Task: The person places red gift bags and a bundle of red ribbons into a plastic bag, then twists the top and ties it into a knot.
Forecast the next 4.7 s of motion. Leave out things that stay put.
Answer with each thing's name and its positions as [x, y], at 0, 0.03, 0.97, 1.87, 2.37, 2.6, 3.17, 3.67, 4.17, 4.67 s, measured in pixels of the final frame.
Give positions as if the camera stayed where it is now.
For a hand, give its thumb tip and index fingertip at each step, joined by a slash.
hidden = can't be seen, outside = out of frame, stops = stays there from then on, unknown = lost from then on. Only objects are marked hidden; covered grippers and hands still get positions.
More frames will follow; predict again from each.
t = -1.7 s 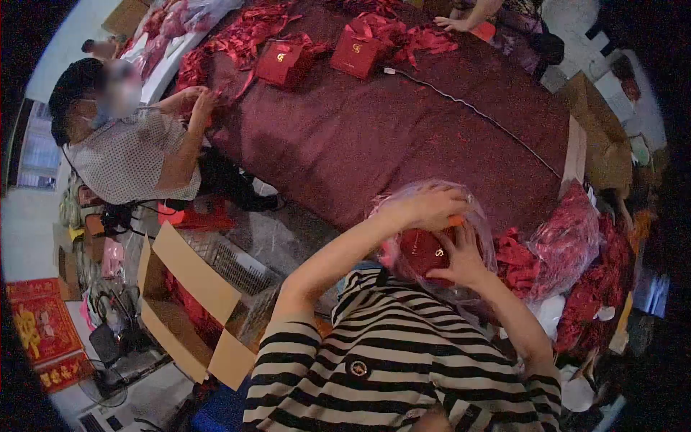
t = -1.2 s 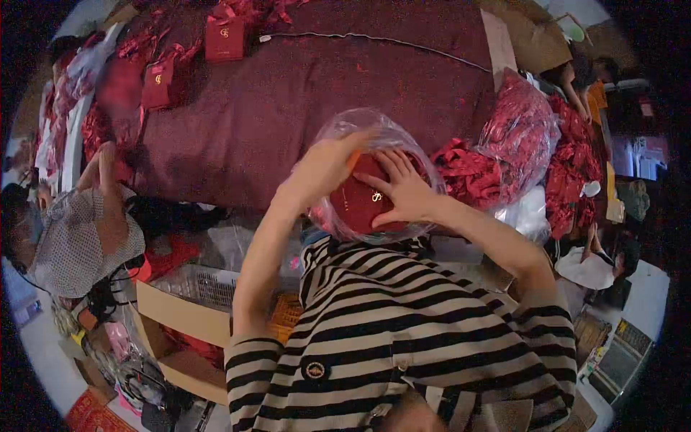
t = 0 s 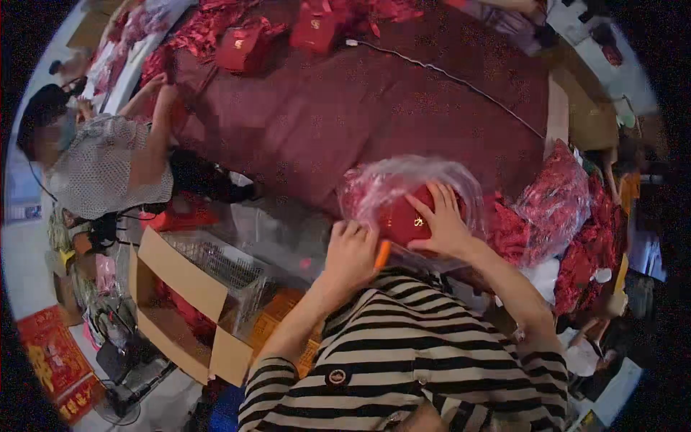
stack of red ribbon-handled gift bags: [245, 49] [245, 49] [245, 49] [249, 57] [252, 52] [263, 46] [317, 89] [322, 91] [323, 93] [301, 90]
left hand: [381, 244]/[373, 226] [379, 246]/[373, 226] [240, 97]/[244, 94] [243, 50]/[242, 54] [244, 44]/[245, 46] [259, 49]/[247, 37] [301, 102]/[301, 73] [295, 104]/[299, 84] [294, 104]/[298, 88] [295, 100]/[292, 88]
right hand: [409, 245]/[407, 195] [409, 246]/[408, 196] [408, 255]/[414, 208] unknown

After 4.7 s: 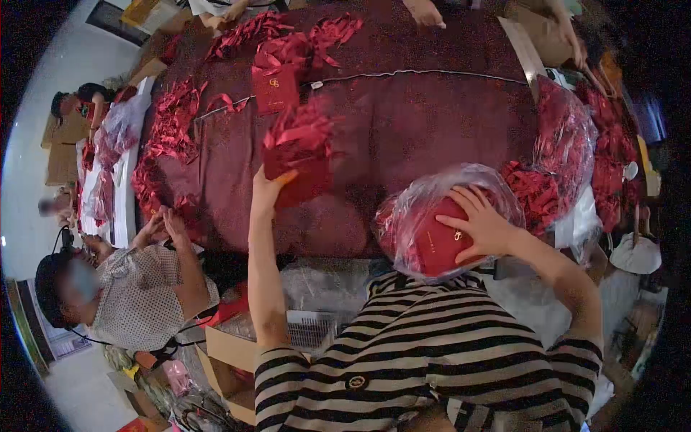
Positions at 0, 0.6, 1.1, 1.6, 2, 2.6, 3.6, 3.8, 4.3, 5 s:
clear plastic bag of red gift bags: [448, 220] [456, 219] [455, 219] [457, 220] [458, 219] [463, 213] [441, 212] [465, 199] [457, 189] [428, 190]
stack of red ribbon-handled gift bags: [298, 160] [325, 205] [304, 193] [306, 183] [294, 200] [342, 228] [331, 200] [410, 212] [442, 233] [435, 240]
left hand: [296, 172]/[287, 160] [317, 226]/[326, 214] [298, 218]/[298, 208] [305, 200]/[304, 191] [296, 236]/[299, 217] [329, 246]/[342, 231] [335, 253]/[349, 214] [413, 273]/[416, 241] [442, 270]/[447, 249] [431, 263]/[434, 250]
right hand: [457, 263]/[438, 218] [457, 264]/[438, 217] [459, 262]/[441, 218] [458, 264]/[438, 217] [458, 263]/[441, 217] [456, 262]/[438, 215] [456, 262]/[440, 218] [454, 261]/[440, 217] [451, 232]/[436, 207] [461, 206]/[441, 190]

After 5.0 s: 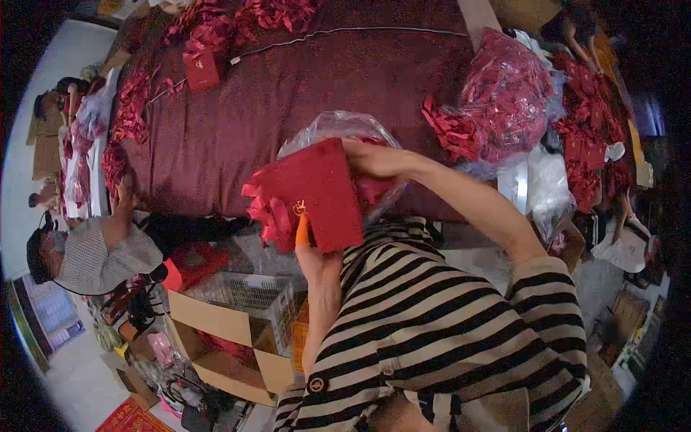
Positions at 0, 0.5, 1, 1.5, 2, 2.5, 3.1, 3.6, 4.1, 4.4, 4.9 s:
clear plastic bag of red gift bags: [356, 151] [359, 146] [360, 156] [360, 156] [343, 167] [354, 157] [368, 159] [367, 162] [355, 162] [348, 165] [347, 179]
stack of red ribbon-handled gift bags: [308, 198] [321, 199] [320, 199] [310, 193] [310, 191] [310, 196] [313, 191] [309, 189] [292, 190] [308, 193] [307, 195]
left hand: [302, 221]/[310, 208] [324, 209]/[328, 196] [325, 211]/[328, 198] [328, 229]/[320, 219] [304, 232]/[287, 222] [314, 238]/[300, 219] [273, 198]/[285, 185] [251, 175]/[272, 160] [249, 189]/[245, 163] [250, 201]/[248, 197] [271, 230]/[278, 229]
right hand: [339, 163]/[317, 148] [338, 183]/[320, 148] [306, 197]/[299, 150] [315, 182]/[298, 140] [320, 179]/[300, 139] [325, 191]/[293, 136] [328, 193]/[311, 142] [329, 198]/[299, 153] [323, 194]/[296, 153] [330, 192]/[298, 151] [323, 191]/[294, 150]

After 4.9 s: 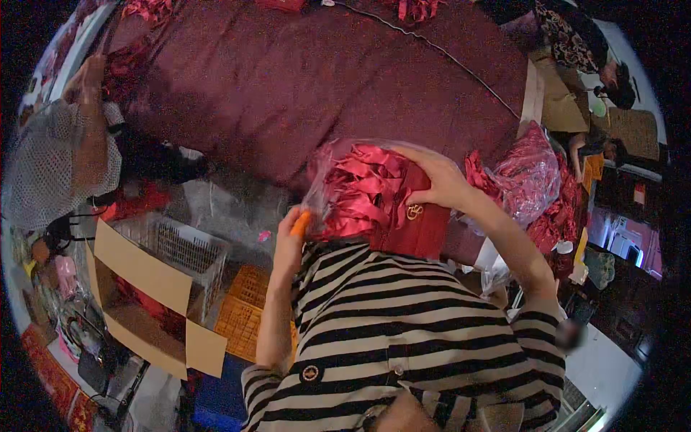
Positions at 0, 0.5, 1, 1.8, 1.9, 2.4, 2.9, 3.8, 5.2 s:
clear plastic bag of red gift bags: [351, 175] [364, 161] [367, 167] [379, 166] [383, 167] [382, 189] [382, 173] [363, 192] [359, 205]
stack of red ribbon-handled gift bags: [385, 200] [388, 202] [394, 200] [394, 210] [396, 210] [392, 207] [395, 209] [407, 212] [410, 208]
left hand: [305, 212]/[312, 214] [302, 186]/[312, 178] [325, 207]/[317, 187] [314, 185]/[324, 178] [320, 188]/[331, 177] [326, 223]/[328, 189] [419, 224]/[429, 193] [401, 208]/[384, 156] [395, 197]/[392, 163]
right hand: [405, 204]/[394, 147] [405, 204]/[393, 147] [403, 203]/[394, 149] [393, 203]/[386, 155] [395, 202]/[387, 155] [396, 199]/[385, 153] [398, 191]/[396, 149] [390, 189]/[392, 151] [388, 195]/[385, 142]

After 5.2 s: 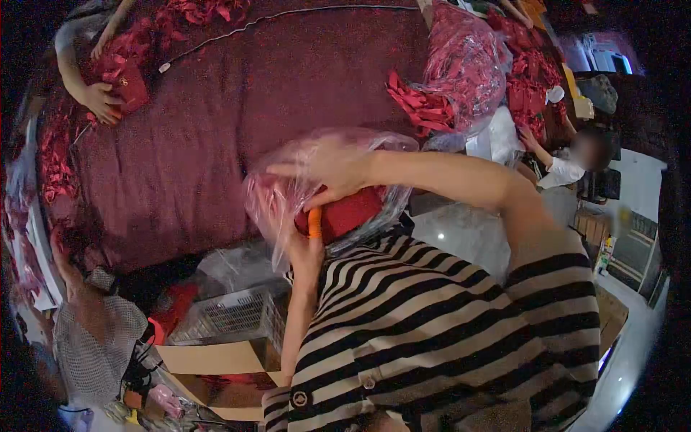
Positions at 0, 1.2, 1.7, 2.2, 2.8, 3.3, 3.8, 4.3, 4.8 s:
clear plastic bag of red gift bags: [329, 194] [319, 188] [303, 194] [294, 202] [300, 197] [298, 216] [317, 211] [320, 211] [325, 205]
stack of red ribbon-handled gift bags: [335, 205] [318, 204] [307, 207] [302, 211] [307, 206] [296, 226] [311, 209] [317, 212] [323, 209]
left hand: [314, 205]/[286, 182] [308, 210]/[276, 182] [309, 208]/[276, 179] [300, 211]/[255, 186] [312, 209]/[264, 183] [270, 243]/[236, 223] [326, 282]/[306, 258] [310, 244]/[299, 216] [309, 231]/[293, 198]
right hand: [308, 207]/[266, 170] [294, 197]/[266, 174] [289, 199]/[260, 172] [289, 195]/[258, 168] [294, 202]/[261, 166] stops

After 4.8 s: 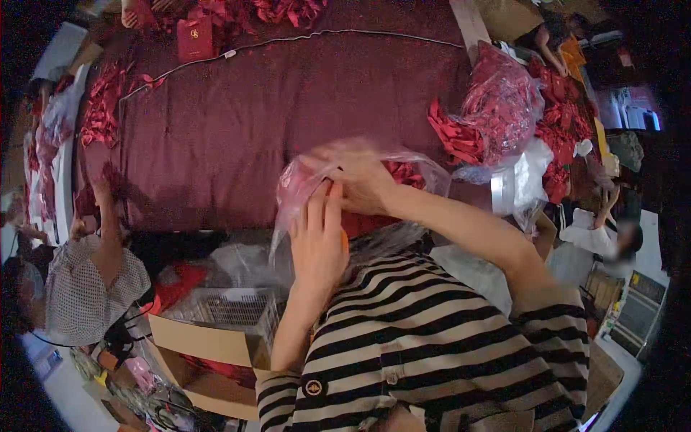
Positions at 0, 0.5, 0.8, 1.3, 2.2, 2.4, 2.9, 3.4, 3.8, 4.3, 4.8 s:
clear plastic bag of red gift bags: [358, 200] [340, 194] [345, 190] [321, 184] [339, 184] [392, 206] [376, 169] [370, 163] [340, 148] [327, 160] [326, 177]
stack of red ribbon-handled gift bags: [356, 203] [333, 194] [340, 194] [325, 200] [339, 198] hidden hidden hidden hidden hidden hidden
left hand: [340, 219]/[333, 184] [358, 194]/[344, 164] [362, 190]/[341, 155] [306, 180]/[290, 148] [305, 185]/[301, 156] [326, 197]/[331, 153] [298, 237]/[315, 216] [307, 229]/[333, 216] [315, 214]/[338, 202] [329, 228]/[367, 228] [278, 214]/[276, 187]
right hand: [328, 198]/[309, 162] [330, 193]/[315, 170] [354, 189]/[345, 169] [312, 194]/[302, 146] [361, 118]/[319, 123] [366, 116]/[324, 122] [333, 75]/[307, 80] [367, 131]/[338, 127] [357, 144]/[332, 131] [317, 219]/[288, 131] [333, 183]/[320, 132]

